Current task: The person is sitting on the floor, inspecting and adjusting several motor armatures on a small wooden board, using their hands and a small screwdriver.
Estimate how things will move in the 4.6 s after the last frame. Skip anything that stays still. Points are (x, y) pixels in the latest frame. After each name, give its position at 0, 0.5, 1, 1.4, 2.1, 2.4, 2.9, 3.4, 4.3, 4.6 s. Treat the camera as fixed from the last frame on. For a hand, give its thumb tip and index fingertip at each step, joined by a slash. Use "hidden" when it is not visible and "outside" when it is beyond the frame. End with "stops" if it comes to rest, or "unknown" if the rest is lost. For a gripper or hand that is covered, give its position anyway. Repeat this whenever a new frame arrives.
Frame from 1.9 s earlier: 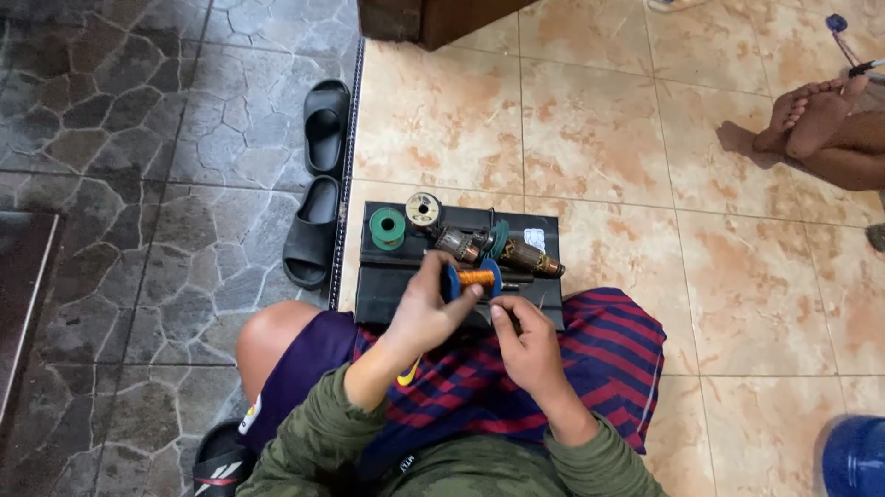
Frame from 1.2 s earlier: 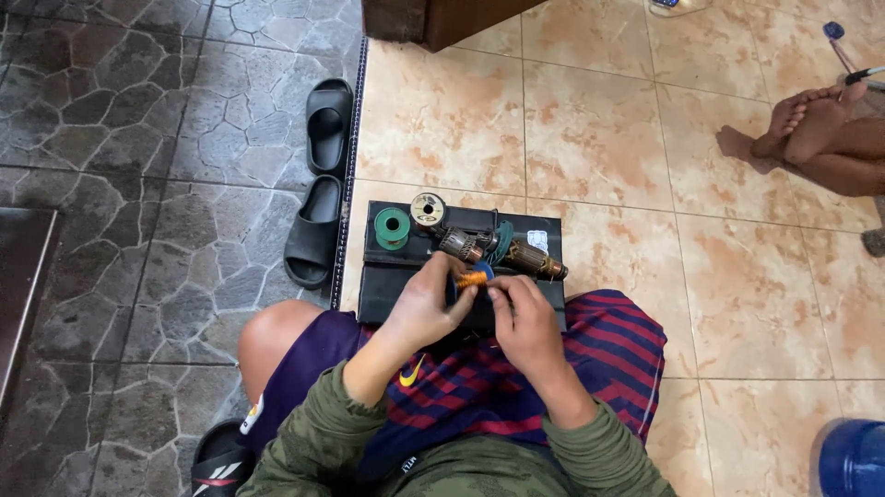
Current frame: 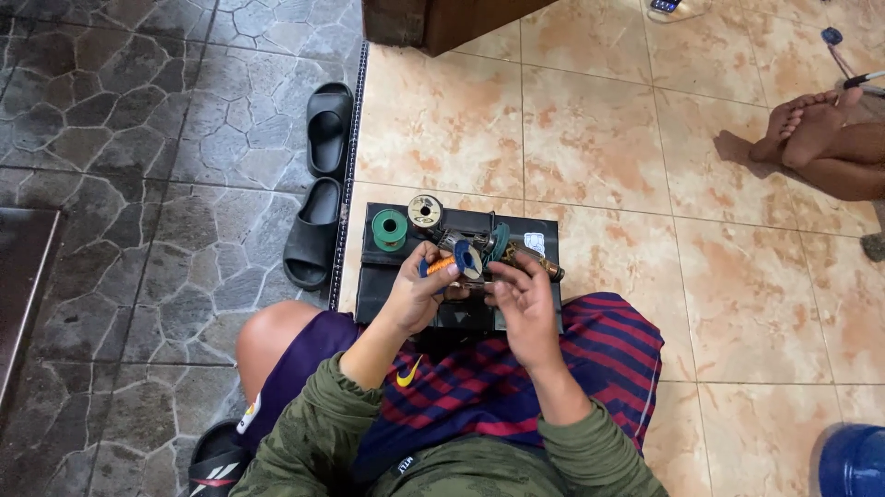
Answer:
blue spool of copper wire: (445, 264) (432, 257) (421, 249) (417, 246) (411, 244) (412, 246) (408, 240) (408, 235) (456, 315) (459, 261)
left hand: (456, 266)/(429, 260) (449, 260)/(419, 253) (436, 247)/(406, 247) (434, 244)/(402, 247) (429, 239)/(397, 243) (430, 240)/(397, 245) (424, 236)/(390, 244) (408, 228)/(392, 237) (447, 307)/(454, 287) (451, 282)/(444, 261)
right hand: (499, 285)/(517, 255) (566, 275)/(569, 258) (533, 296)/(538, 296) (553, 291)/(550, 284) (573, 306)/(559, 323) (557, 287)/(552, 288) (532, 347)/(508, 344) (552, 324)/(566, 347) (505, 310)/(497, 319) (485, 312)/(481, 340)

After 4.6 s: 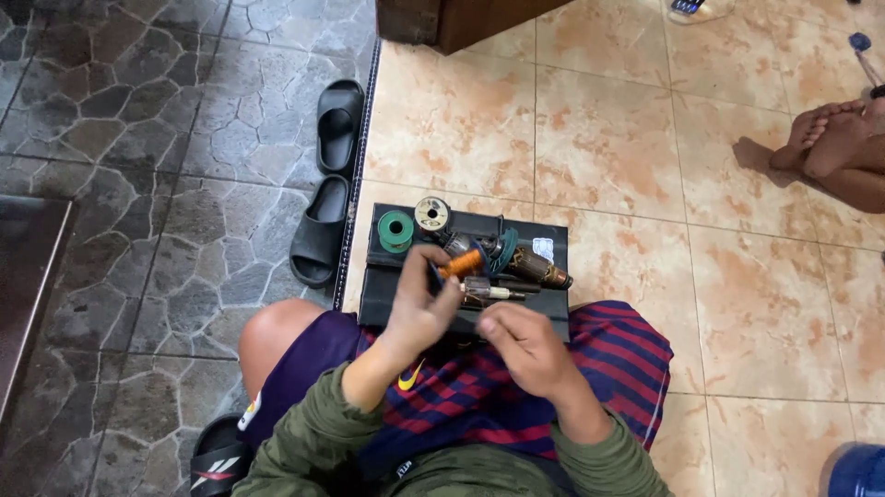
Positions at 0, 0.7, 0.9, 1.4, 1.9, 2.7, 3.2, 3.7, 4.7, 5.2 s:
blue spool of copper wire: (462, 264) (468, 303) (467, 275) (440, 261) (435, 254) (437, 255) (431, 253) (436, 261) (453, 280) (469, 286)
left hand: (453, 285)/(447, 264) (455, 302)/(463, 285) (462, 296)/(457, 271) (455, 262)/(424, 261) (432, 253)/(415, 254) (424, 249)/(436, 242) (416, 249)/(435, 236) (420, 254)/(420, 252) (461, 284)/(435, 273) (473, 305)/(452, 280)
right hand: (487, 317)/(482, 345) (489, 280)/(488, 294) (479, 287)/(486, 297) (481, 301)/(488, 270) (511, 289)/(512, 276) (515, 304)/(524, 290) (504, 307)/(506, 295) (543, 283)/(537, 290) (492, 311)/(483, 314) (488, 291)/(487, 295)

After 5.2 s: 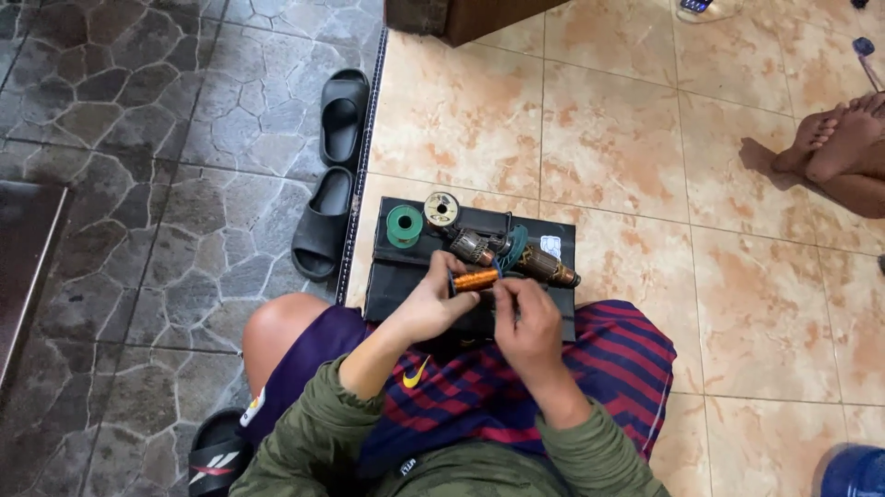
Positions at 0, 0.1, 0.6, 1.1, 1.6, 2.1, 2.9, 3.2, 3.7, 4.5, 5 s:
blue spool of copper wire: (474, 279) (468, 262) (452, 260) (440, 250) (437, 250) (445, 253) (435, 248) (436, 246) (437, 247) (437, 244) (456, 258)
left hand: (477, 298)/(457, 272) (466, 275)/(448, 257) (455, 268)/(437, 257) (453, 257)/(425, 252) (441, 250)/(420, 249) (452, 253)/(429, 251) (443, 252)/(412, 252) (446, 252)/(414, 253) (447, 252)/(416, 253) (446, 246)/(415, 251) (469, 266)/(434, 261)
right hand: (496, 285)/(494, 288) (491, 291)/(487, 294) (462, 276)/(458, 264) (474, 297)/(470, 287) (470, 288)/(465, 287) (469, 287)/(466, 284) (511, 292)/(505, 282) (493, 285)/(494, 282) (470, 287)/(471, 287) (510, 306)/(518, 277) (493, 322)/(518, 265)

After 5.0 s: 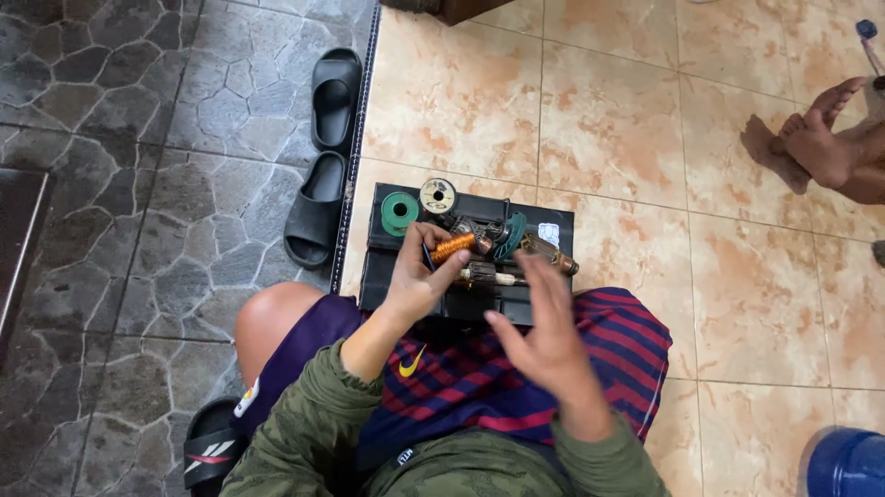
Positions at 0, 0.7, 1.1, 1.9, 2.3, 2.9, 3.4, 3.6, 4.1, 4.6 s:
blue spool of copper wire: (452, 247) (467, 263) (468, 307) (457, 258) (460, 250) (458, 253) (428, 240) stops
left hand: (465, 255)/(430, 249) (482, 273)/(453, 257) (476, 316)/(465, 295) (463, 271)/(449, 261) (478, 258)/(440, 251) (475, 262)/(436, 257) (447, 241)/(408, 245) stops
right hand: (489, 312)/(516, 254) (487, 296)/(483, 298) (490, 282)/(492, 280) (477, 271)/(471, 271) (495, 278)/(489, 272) (505, 274)/(499, 269) (472, 278)/(471, 269) (468, 275)/(465, 267) (474, 281)/(473, 268) (506, 293)/(507, 263)

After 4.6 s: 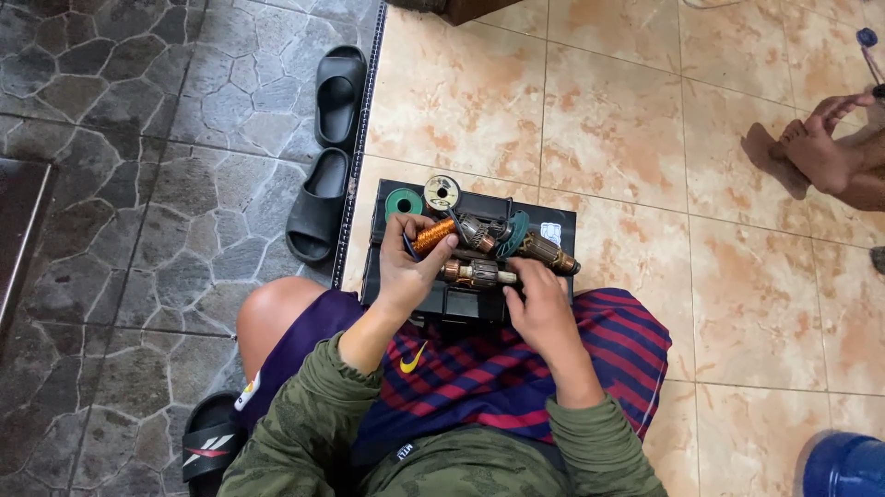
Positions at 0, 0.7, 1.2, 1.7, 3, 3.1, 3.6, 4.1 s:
blue spool of copper wire: (433, 235) (434, 237) (441, 240) (431, 232) (425, 229) (424, 229) (428, 238) (461, 276)
left hand: (452, 238)/(413, 242) (452, 238)/(412, 242) (462, 245)/(422, 246) (448, 232)/(411, 238) (443, 229)/(404, 236) (443, 229)/(404, 236) (446, 237)/(407, 242) (469, 272)/(458, 270)
right hand: (507, 291)/(508, 261) (485, 283)/(482, 268) (526, 282)/(528, 268) (531, 272)/(522, 272) (485, 279)/(479, 280) (491, 290)/(487, 289) (563, 305)/(559, 292) (507, 292)/(495, 304)

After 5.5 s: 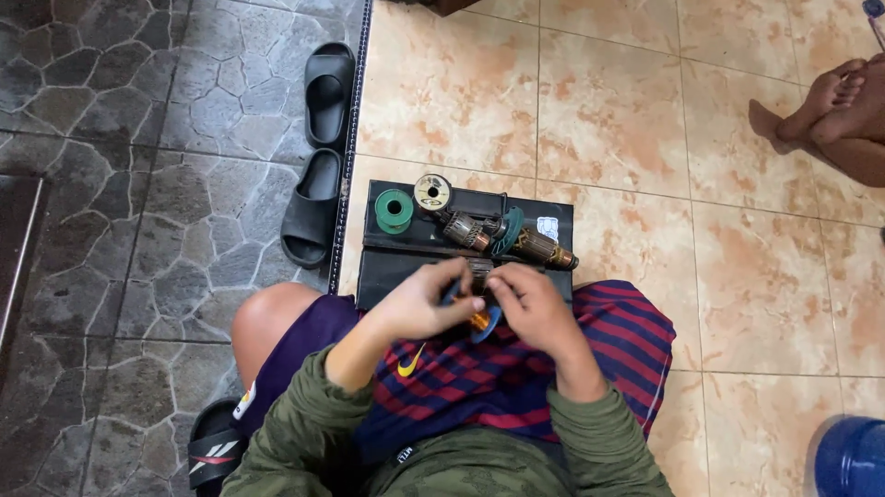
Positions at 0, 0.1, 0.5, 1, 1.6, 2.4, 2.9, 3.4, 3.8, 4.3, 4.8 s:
blue spool of copper wire: (473, 311) (465, 282) (469, 292) (471, 288) (448, 246) (453, 246) (455, 248) (458, 252) (460, 256) (459, 255) (456, 250)
left hand: (478, 307)/(462, 295) (466, 280)/(455, 274) (482, 302)/(459, 281) (480, 286)/(459, 277) (469, 257)/(428, 245) (471, 261)/(433, 246) (474, 260)/(437, 246) (478, 267)/(440, 250) (478, 272)/(441, 253) (474, 272)/(441, 250) (468, 268)/(435, 243)
right hand: (496, 281)/(485, 288) (495, 280)/(489, 281) (493, 270)/(487, 270) (498, 265)/(490, 270) (477, 292)/(477, 276) (467, 282)/(467, 283) (487, 271)/(475, 266) (481, 274)/(482, 286) (476, 270)/(479, 290) (475, 276)/(475, 291) (476, 285)/(478, 292)

